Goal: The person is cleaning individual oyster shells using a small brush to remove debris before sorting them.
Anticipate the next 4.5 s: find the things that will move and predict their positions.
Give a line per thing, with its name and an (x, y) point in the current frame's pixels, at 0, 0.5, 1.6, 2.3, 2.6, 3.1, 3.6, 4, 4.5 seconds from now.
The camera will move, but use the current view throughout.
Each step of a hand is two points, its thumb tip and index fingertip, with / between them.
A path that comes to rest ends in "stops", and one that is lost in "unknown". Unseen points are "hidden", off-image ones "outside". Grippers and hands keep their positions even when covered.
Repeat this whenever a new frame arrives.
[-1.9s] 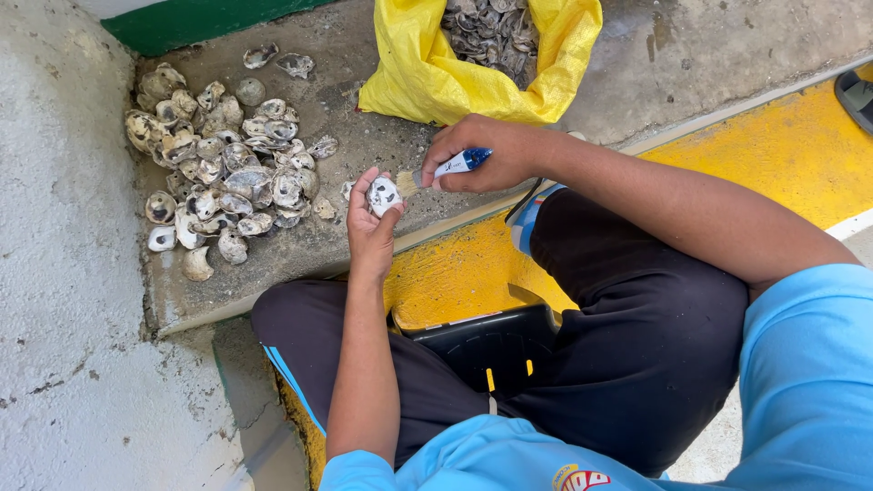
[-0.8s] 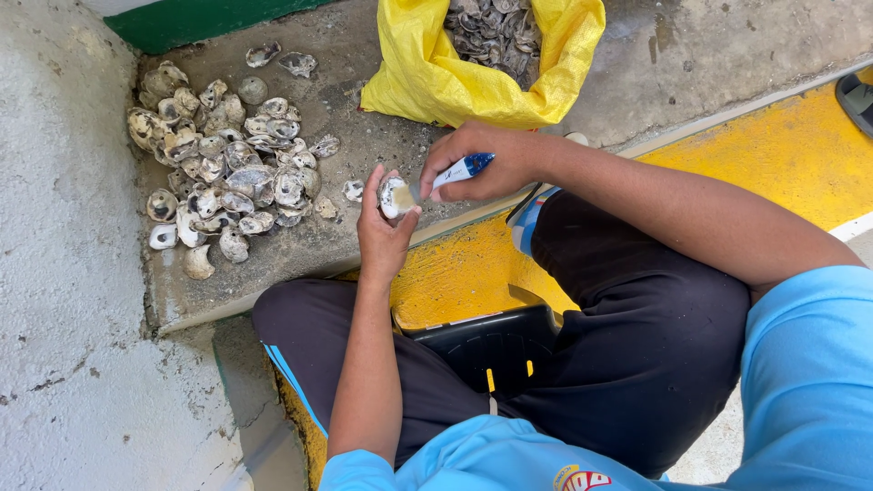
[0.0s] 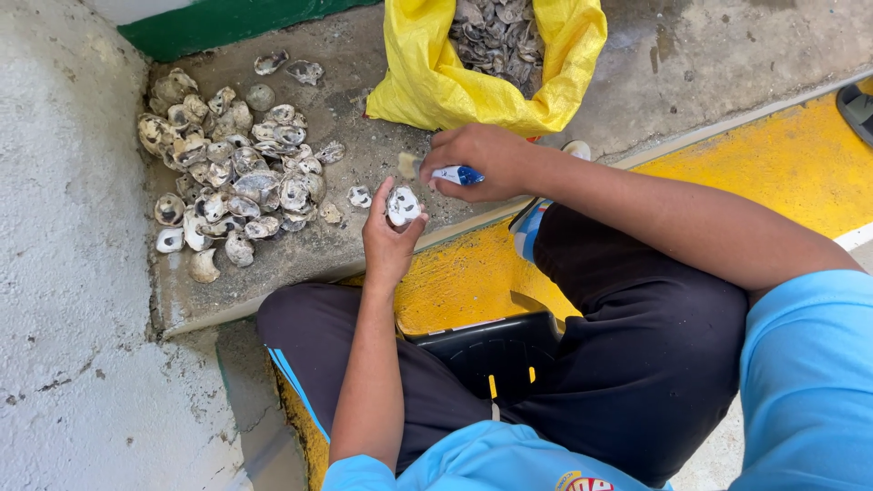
small paintbrush with blue and white handle: (441, 172) (440, 191) (440, 173) (438, 168) (441, 160) (439, 167) (442, 164) (441, 160) (447, 152)
white oyster shell with dark spots: (402, 206) (403, 208) (372, 193) (379, 192) stops
left hand: (425, 216)/(392, 179) (430, 214)/(404, 185) (359, 206)/(364, 177) (368, 204)/(367, 172) (367, 208)/(361, 177) (369, 207)/(369, 172) stops
right hand: (440, 187)/(427, 182) (440, 211)/(424, 210) (437, 194)/(422, 188) (436, 192)/(422, 188) (434, 180)/(421, 172) (434, 187)/(422, 181) (434, 182)/(421, 176) (438, 177)/(425, 173) (440, 170)/(427, 164)

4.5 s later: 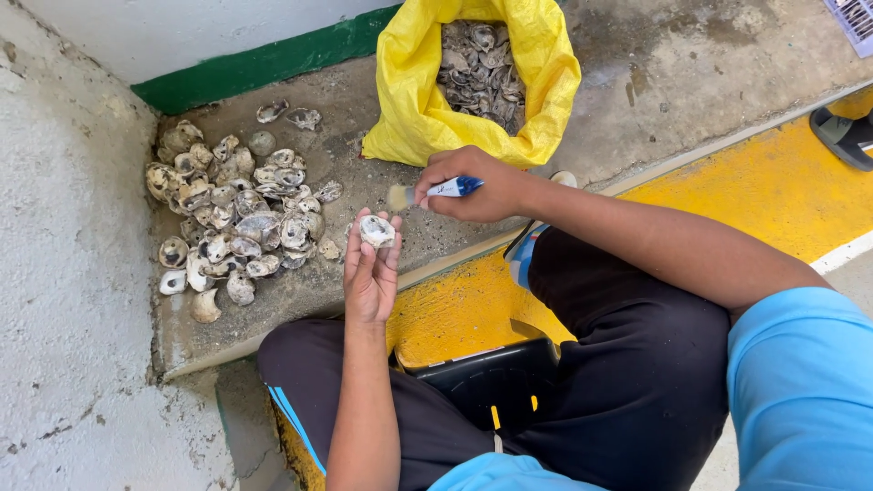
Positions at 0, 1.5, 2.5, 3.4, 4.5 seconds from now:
small paintbrush with blue and white handle: (435, 191) (438, 202) (432, 203) (432, 194) (431, 213)
left hand: (365, 242)/(364, 210) (366, 241)/(362, 217) (381, 241)/(368, 211) (383, 247)/(381, 214) (371, 243)/(366, 216)
right hand: (429, 207)/(418, 202) (435, 220)/(424, 216) (429, 223)/(415, 220) (429, 214)/(416, 207) (432, 233)/(419, 230)

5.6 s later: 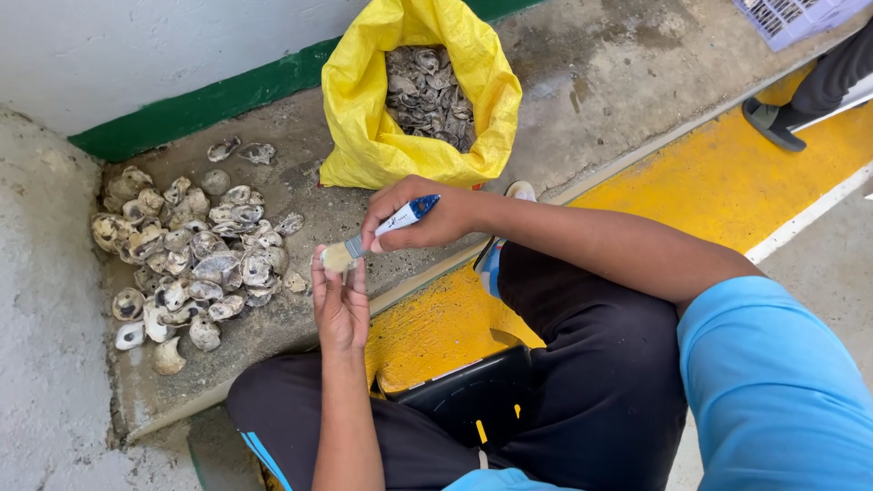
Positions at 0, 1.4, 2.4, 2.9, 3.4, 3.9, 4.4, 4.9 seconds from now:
small paintbrush with blue and white handle: (382, 230) (400, 224) (391, 229) (397, 232) (397, 204) (395, 233) (398, 207) (396, 217)
white oyster shell with dark spots: (336, 258) (337, 261) (348, 258) (357, 265) (360, 264) (361, 261) (366, 263) (369, 266)
left hand: (328, 273)/(320, 250) (327, 273)/(323, 248) (334, 274)/(337, 242) (334, 277)/(347, 242) (339, 277)/(355, 244) (341, 272)/(354, 241) (346, 276)/(360, 243) (348, 277)/(361, 247)
right hand: (383, 251)/(367, 247) (401, 240)/(391, 237) (388, 254)/(376, 251) (399, 252)/(388, 251) (391, 223)/(381, 216) (399, 253)/(385, 254) (391, 227)/(379, 222) (394, 234)/(381, 237)

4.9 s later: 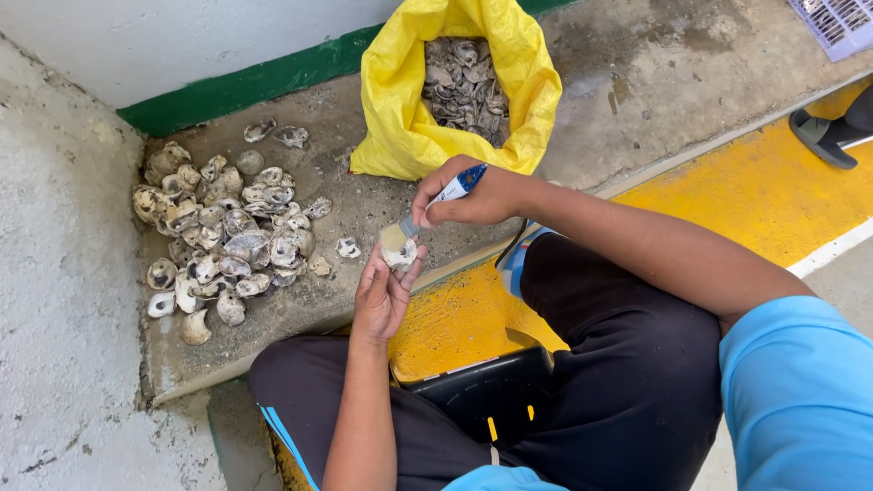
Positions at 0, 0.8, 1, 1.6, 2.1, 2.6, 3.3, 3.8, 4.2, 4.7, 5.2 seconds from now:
small paintbrush with blue and white handle: (435, 205) (440, 218) (435, 189) (439, 208) (440, 218) (441, 227) (439, 218) (440, 189) (443, 184) (431, 216) (447, 197)
left hand: (379, 261)/(393, 233) (371, 257)/(391, 228) (373, 258)/(392, 226) (380, 257)/(394, 226) (389, 260)/(392, 227) (374, 258)/(386, 227) (373, 259)/(384, 226) (368, 261)/(380, 227) stops
right hand: (432, 222)/(419, 224) (438, 235)/(428, 239) (427, 204)/(416, 200) (439, 226)/(429, 225) (439, 232)/(430, 236) (444, 247)/(431, 248) (437, 237)/(428, 238) (434, 205)/(421, 200) (439, 199)/(428, 195) (431, 231)/(420, 232) (442, 215)/(430, 210)

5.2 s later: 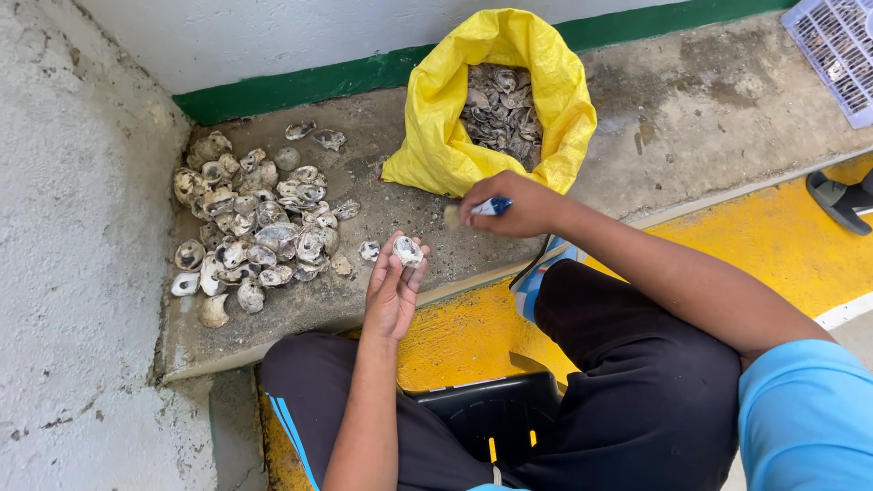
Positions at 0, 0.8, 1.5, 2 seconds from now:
small paintbrush with blue and white handle: (479, 210) (496, 238) stops
white oyster shell with dark spots: (408, 251) (391, 296) (236, 218) (236, 218)
left hand: (393, 258)/(400, 234) (406, 301)/(381, 267) (378, 245)/(315, 233) (386, 251)/(345, 234)
right hand: (472, 227)/(461, 221) (490, 258)/(485, 256) (487, 262)/(483, 257) (495, 264)/(491, 264)

